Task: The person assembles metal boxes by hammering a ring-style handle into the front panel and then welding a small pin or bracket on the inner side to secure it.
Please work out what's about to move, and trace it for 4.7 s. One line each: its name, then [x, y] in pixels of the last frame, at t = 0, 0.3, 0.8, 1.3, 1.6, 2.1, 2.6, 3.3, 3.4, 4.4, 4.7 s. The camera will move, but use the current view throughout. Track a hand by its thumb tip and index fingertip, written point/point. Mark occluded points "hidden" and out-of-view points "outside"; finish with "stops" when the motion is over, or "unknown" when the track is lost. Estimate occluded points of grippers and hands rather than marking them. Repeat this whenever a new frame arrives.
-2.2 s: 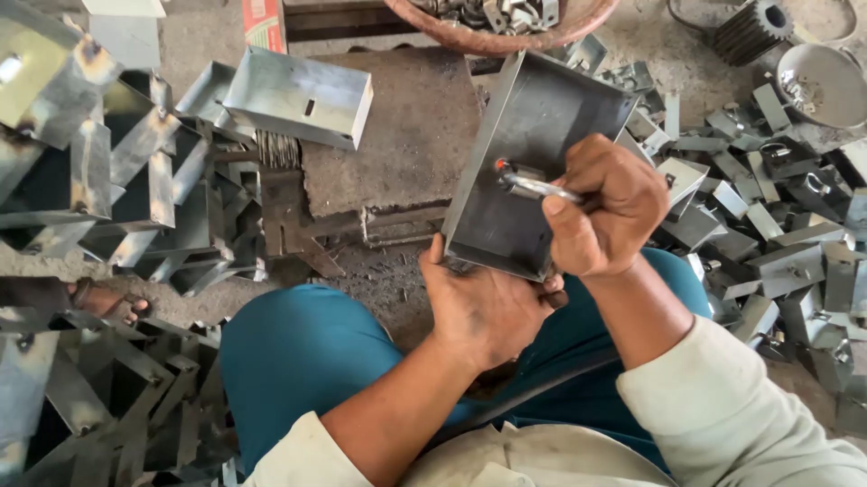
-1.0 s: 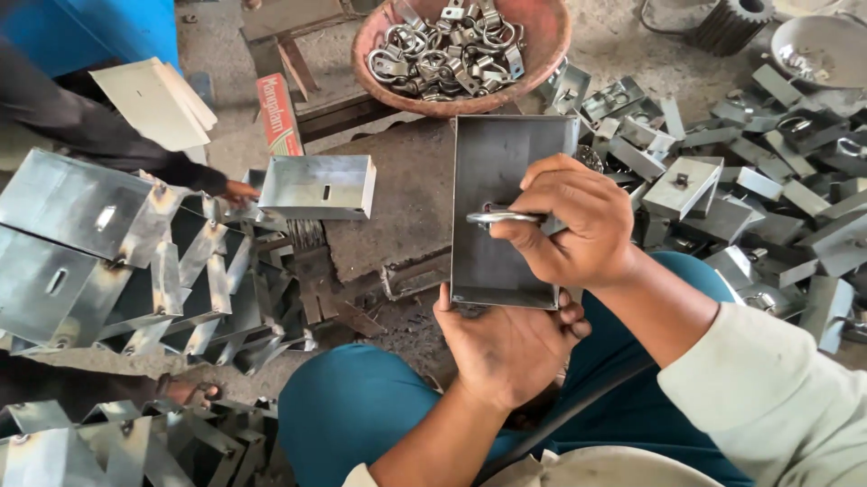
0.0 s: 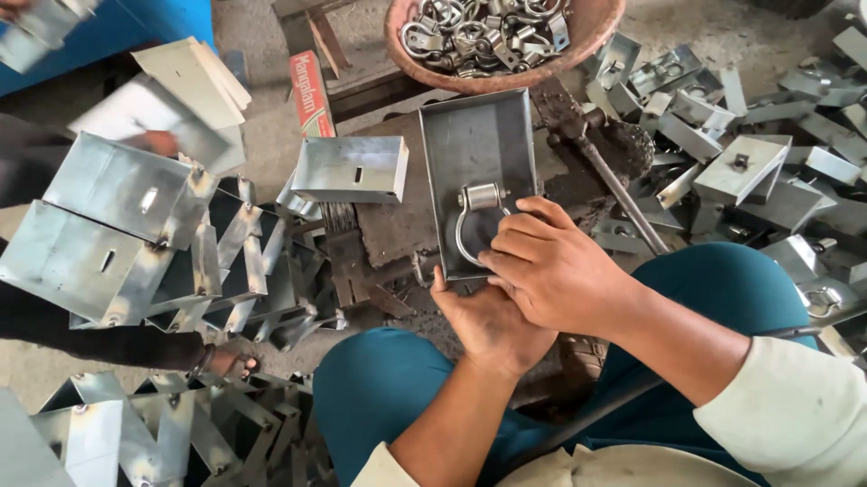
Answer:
dark sheet-metal box: [480, 181] [479, 180] [552, 199] [555, 173] [507, 174] [456, 157] [448, 168] [450, 164] [449, 165] [490, 195] [466, 197]
steel ring handle: [480, 223] [480, 222] [550, 181] [552, 172] hidden hidden hidden hidden hidden [467, 204] [444, 203]
metal-handled hammer: [606, 176] [606, 176] [606, 176] [606, 176] [606, 176] [591, 144] [531, 166] [523, 167] [521, 177] [629, 172] [620, 175]
left hand: [436, 268]/[520, 232] [432, 264]/[507, 225] [467, 258]/[573, 245] [530, 200]/[543, 203] [471, 139]/[477, 152] [430, 114]/[432, 143] [424, 119]/[429, 154] [428, 117]/[424, 156] [427, 116]/[421, 147] [449, 200]/[431, 171] [424, 203]/[410, 177]
right hand: [497, 286]/[482, 261] [495, 291]/[487, 263] [570, 146]/[590, 101] [570, 162]/[586, 142] [567, 199]/[578, 153] [598, 174]/[611, 139] [559, 216]/[553, 179] [552, 211]/[545, 172] [552, 219]/[547, 180] [610, 182]/[619, 183] [603, 186]/[611, 169]

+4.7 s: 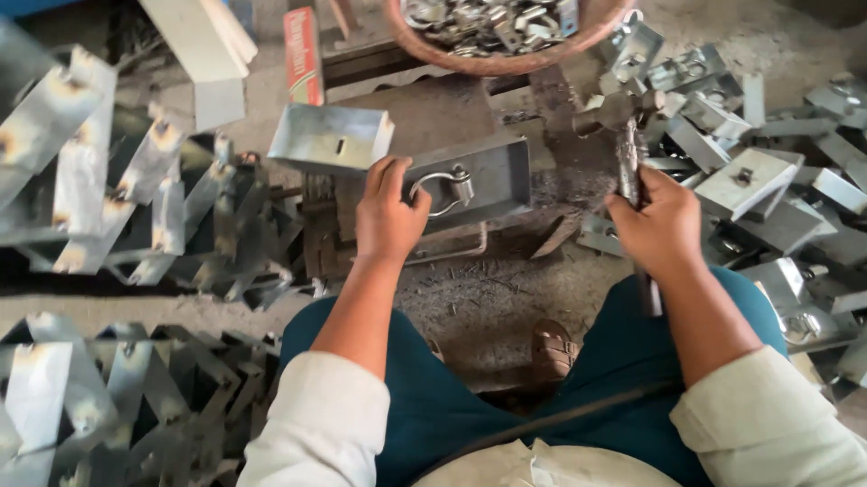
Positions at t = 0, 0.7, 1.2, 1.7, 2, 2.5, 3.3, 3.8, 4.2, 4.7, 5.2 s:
dark sheet-metal box: [463, 187] [461, 183] [461, 172] [480, 204] [484, 205] [477, 208] [472, 160] [481, 159] [467, 152] stops
metal-handled hammer: [630, 183] [502, 153] [564, 144] [601, 164] [603, 159] [624, 185] stops
left hand: [419, 188]/[407, 160] [417, 178]/[408, 151] [421, 174]/[408, 153] [441, 255]/[433, 246] [448, 257]/[441, 245] [456, 259]/[442, 246] [444, 206]/[430, 213] [421, 201]/[408, 183] [415, 200]/[406, 195] [407, 199]/[401, 197] [406, 195]/[400, 195]
right hand: [608, 193]/[619, 175] [534, 199]/[527, 145] [596, 195]/[594, 151] [616, 201]/[611, 170] [605, 193]/[606, 163] [693, 213]/[703, 184] unknown

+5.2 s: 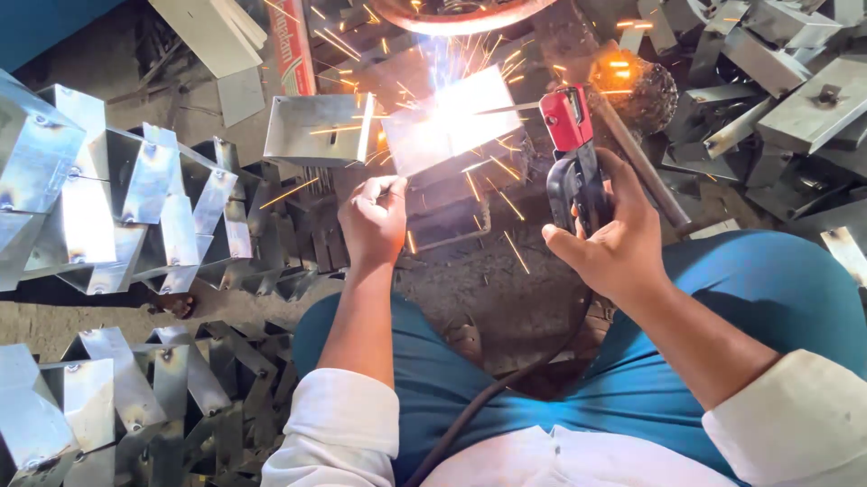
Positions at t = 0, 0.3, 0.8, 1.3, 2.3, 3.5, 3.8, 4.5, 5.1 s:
red and black welding electrode holder: [573, 158] [572, 156] [572, 157] [575, 158] [461, 265] [458, 251] [458, 252] [458, 257] outside
left hand: [401, 181]/[396, 180] [401, 181]/[394, 179] [401, 182]/[395, 184] [403, 183]/[396, 184] [555, 354]/[555, 309] [551, 347]/[559, 313] [549, 348]/[555, 314] [548, 347]/[553, 322] [436, 213]/[409, 174]
right hand: [550, 230]/[591, 154] [549, 229]/[590, 153] [549, 231]/[588, 156] [553, 232]/[590, 156] [502, 298]/[490, 265] [492, 286]/[478, 254] [493, 286]/[479, 254] [495, 288]/[477, 259] outside

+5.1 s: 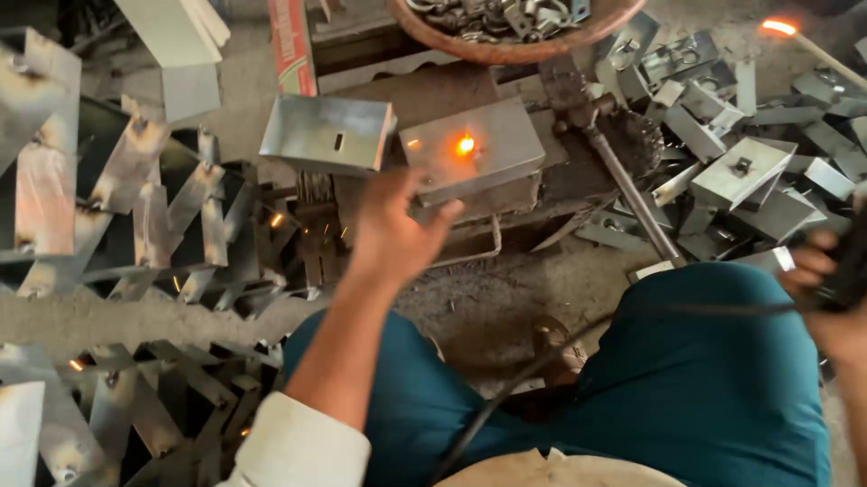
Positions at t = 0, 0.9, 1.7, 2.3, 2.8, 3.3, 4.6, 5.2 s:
dark sheet-metal box: [471, 149] [533, 170] hidden hidden hidden hidden hidden hidden
shiny slotted sheet-metal box: [327, 134] [327, 134] [327, 134] [382, 138] [488, 252] [510, 260] [522, 258] [480, 246]
steel ring handle: hidden hidden hidden hidden hidden hidden [535, 215] [459, 212]
metal-handled hammer: [618, 173] [618, 173] [618, 173] [618, 173] [618, 173] [618, 173] [618, 173] [631, 152]
left hand: [461, 212]/[439, 171] [540, 184]/[597, 115] [413, 275]/[393, 251] [390, 172]/[380, 165] [431, 263]/[449, 256] [531, 149]/[530, 136] [547, 194]/[545, 201] [461, 183]/[459, 184]
right hand: [828, 272]/[841, 263] [675, 357]/[661, 360] [833, 215]/[826, 226] [565, 231]/[566, 237] [589, 213]/[586, 220] [523, 265]/[539, 266] [570, 251]/[567, 238] [627, 193]/[661, 166]

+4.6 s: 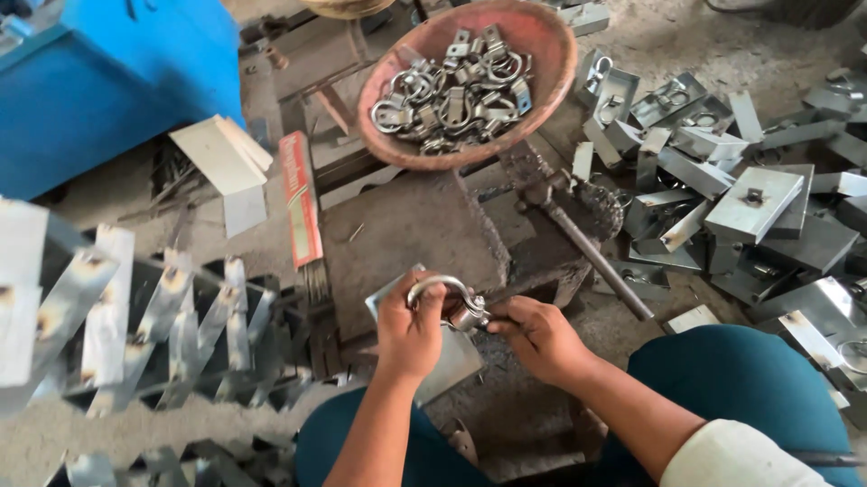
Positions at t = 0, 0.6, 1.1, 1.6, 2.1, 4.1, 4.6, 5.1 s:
shiny slotted sheet-metal box: [433, 345] [426, 332] [425, 340] [416, 335] [431, 325] [397, 261] stops
steel ring handle: [448, 302] [403, 306] [411, 307] [405, 300] [419, 300] hidden hidden hidden
metal-handled hammer: [587, 246] [546, 219] [528, 245] [476, 321] [662, 449] [510, 266] stops
left hand: [441, 286]/[449, 289] [397, 282]/[399, 282] [399, 285]/[395, 277] [399, 284]/[399, 274] [400, 283]/[391, 268] [391, 256]/[389, 248] stops
right hand: [498, 323]/[493, 312] [562, 250]/[589, 218] [549, 285]/[566, 267] [529, 370]/[530, 349] [610, 406]/[636, 391] unknown

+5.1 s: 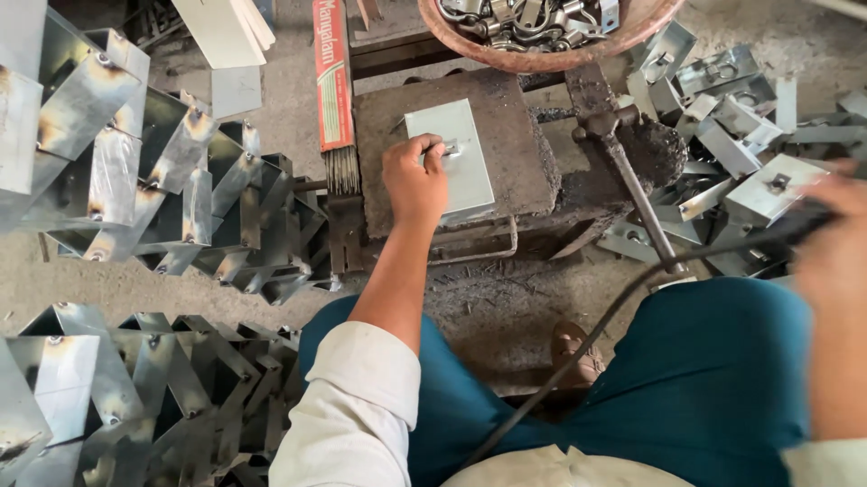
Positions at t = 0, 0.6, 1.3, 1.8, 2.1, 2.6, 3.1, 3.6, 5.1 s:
shiny slotted sheet-metal box: [450, 160] [450, 160] [450, 160] [450, 160] [450, 160] [450, 160] [450, 160] [450, 160] [473, 189]
red and black welding electrode holder: [810, 216] [547, 230] [539, 233] [538, 235] [537, 235] [534, 233] [600, 210] [644, 207] [606, 231]
left hand: [439, 146]/[437, 143] [438, 144]/[436, 142] [436, 144]/[436, 140] [439, 145]/[435, 135] [440, 144]/[429, 133] [441, 145]/[410, 124] [437, 146]/[405, 129] [444, 187]/[398, 174] [422, 237]/[419, 153]
right hand: [796, 188]/outside [515, 269]/[558, 219] [509, 272]/[552, 219] [511, 272]/[550, 219] [509, 272]/[548, 219] [507, 270]/[546, 218] [548, 247]/[606, 198] [591, 236]/[637, 198] [576, 257]/[596, 222]

